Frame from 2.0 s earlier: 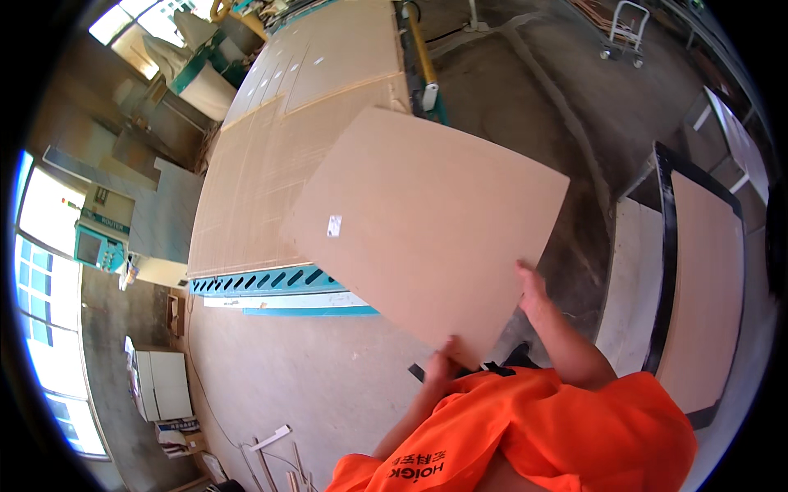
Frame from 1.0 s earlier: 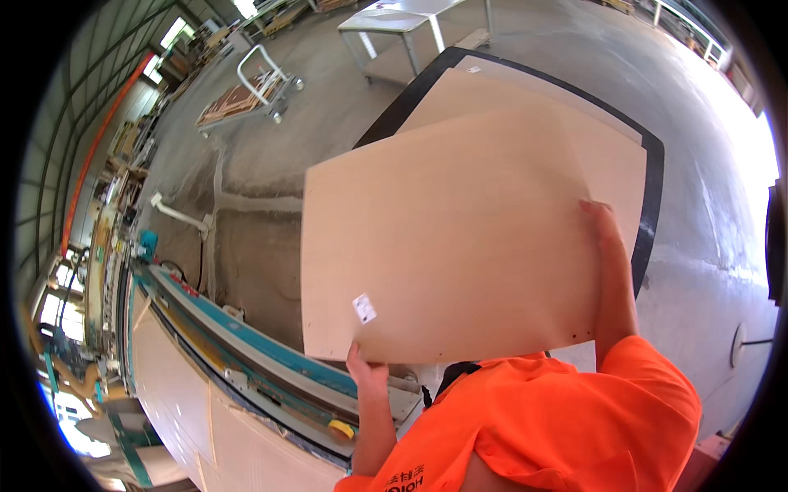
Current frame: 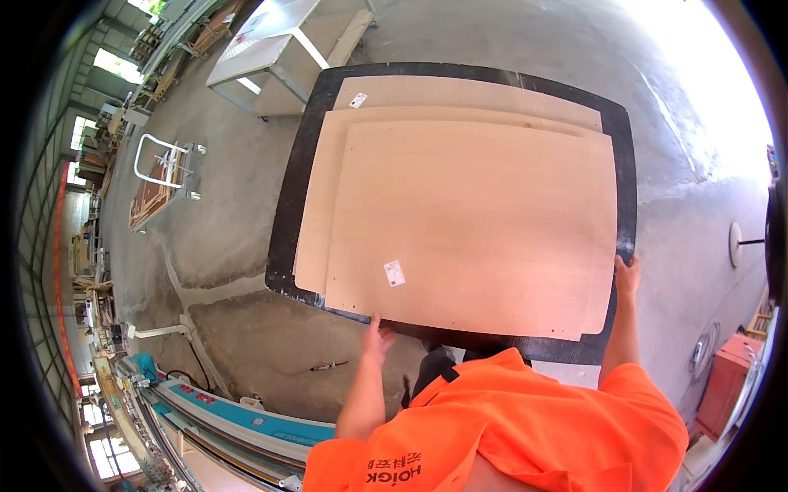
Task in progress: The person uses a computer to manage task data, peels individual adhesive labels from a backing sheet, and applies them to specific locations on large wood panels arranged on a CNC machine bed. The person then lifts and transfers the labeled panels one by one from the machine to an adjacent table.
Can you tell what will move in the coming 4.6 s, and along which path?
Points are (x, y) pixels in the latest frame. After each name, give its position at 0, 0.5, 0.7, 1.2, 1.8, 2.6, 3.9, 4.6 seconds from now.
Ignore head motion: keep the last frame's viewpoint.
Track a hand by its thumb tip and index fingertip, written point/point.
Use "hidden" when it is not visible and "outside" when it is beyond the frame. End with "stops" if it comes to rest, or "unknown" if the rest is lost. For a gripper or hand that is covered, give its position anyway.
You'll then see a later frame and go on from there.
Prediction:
large labeled wood panel: (468, 221) (469, 215) (471, 212) (230, 397) stops
large labeled wood panel: outside outside outside outside outside outside outside (240, 474)
left hand: (375, 312)/(385, 321) (380, 292)/(388, 298) (377, 285)/(386, 294) (387, 361)/(394, 370) (331, 457)/(337, 453) outside outside (304, 482)/(310, 480)
right hand: (615, 255)/(629, 252) (599, 281)/(603, 282) (597, 285)/(599, 285) (521, 218)/(531, 195) (332, 339)/(324, 329) (246, 400)/(244, 395) (249, 438)/(249, 435) (240, 433)/(242, 430)

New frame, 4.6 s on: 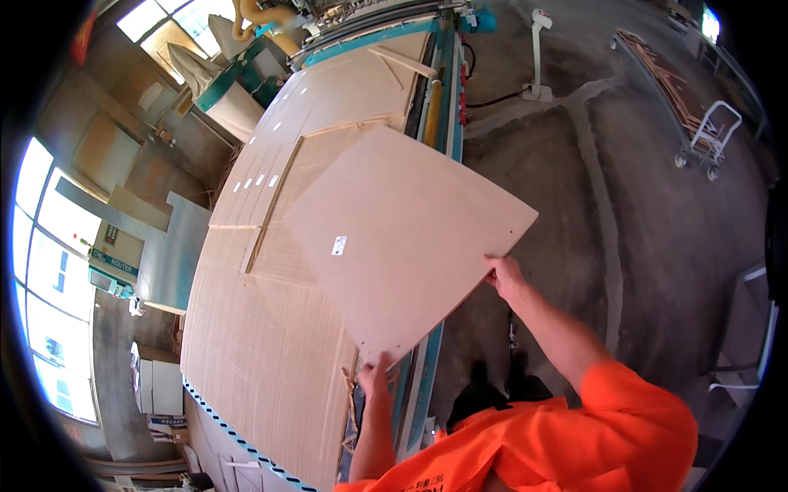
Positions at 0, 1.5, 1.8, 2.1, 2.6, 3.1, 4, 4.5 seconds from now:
large labeled wood panel: (404, 234) (642, 431) outside hidden hidden outside outside outside
left hand: (387, 351)/(389, 357) (512, 370)/(517, 368) (583, 444)/(583, 446) outside outside (531, 458)/(519, 459) outside outside
right hand: (485, 256)/(486, 252) (655, 465)/(649, 466) unknown

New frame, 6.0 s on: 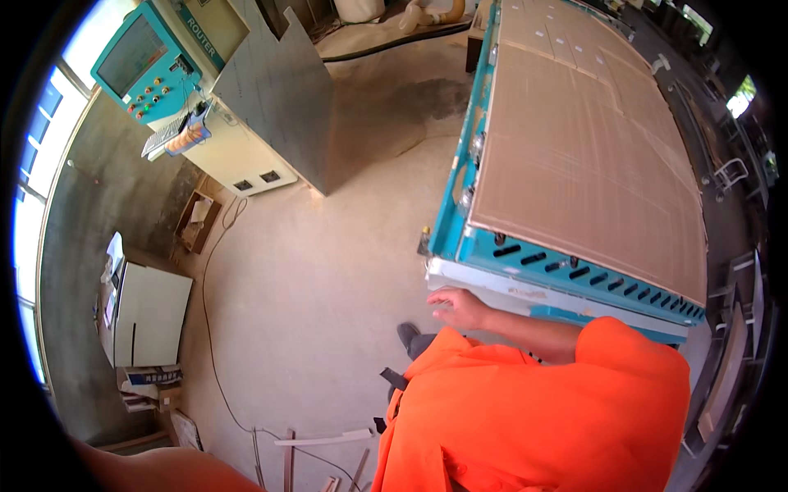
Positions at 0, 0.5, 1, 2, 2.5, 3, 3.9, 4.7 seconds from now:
long narrow labeled wood panel: (520, 27) (520, 27) (520, 27) (508, 14) (492, 31) (474, 54) (553, 382) (604, 490)
right hand: (438, 309)/(433, 297) (402, 217)/(405, 206) (445, 107)/(453, 101) (495, 54)/(500, 62) (465, 72)/(467, 78) (394, 139)/(403, 150) (340, 391)/(322, 382) outside

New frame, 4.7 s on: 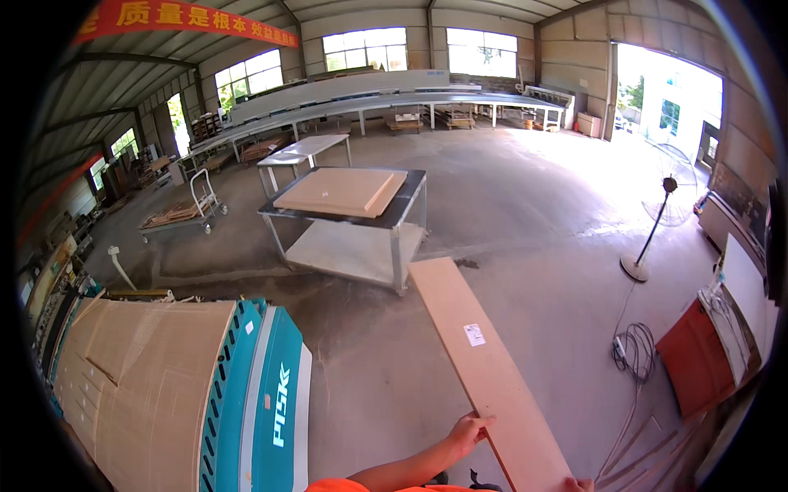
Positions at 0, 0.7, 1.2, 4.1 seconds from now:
long narrow labeled wood panel: (490, 375) (494, 207) (439, 157) hidden
left hand: (493, 418)/(495, 414) (390, 381)/(386, 385) (418, 295)/(416, 296) (502, 424)/(501, 425)
right hand: (572, 481)/(567, 489) (550, 279)/(554, 289) (488, 202)/(493, 209) (403, 421)/(400, 425)

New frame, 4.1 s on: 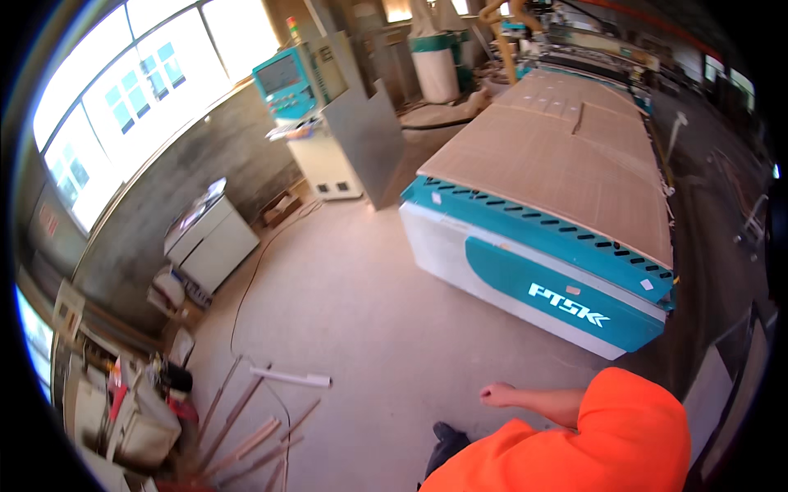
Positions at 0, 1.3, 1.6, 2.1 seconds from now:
left hand: (400, 468)/(400, 468) (307, 239)/(305, 240) (345, 185)/(346, 186) (392, 173)/(392, 176)
right hand: (478, 400)/(478, 396) (401, 193)/(406, 193) (418, 166)/(422, 165) (473, 127)/(479, 128)

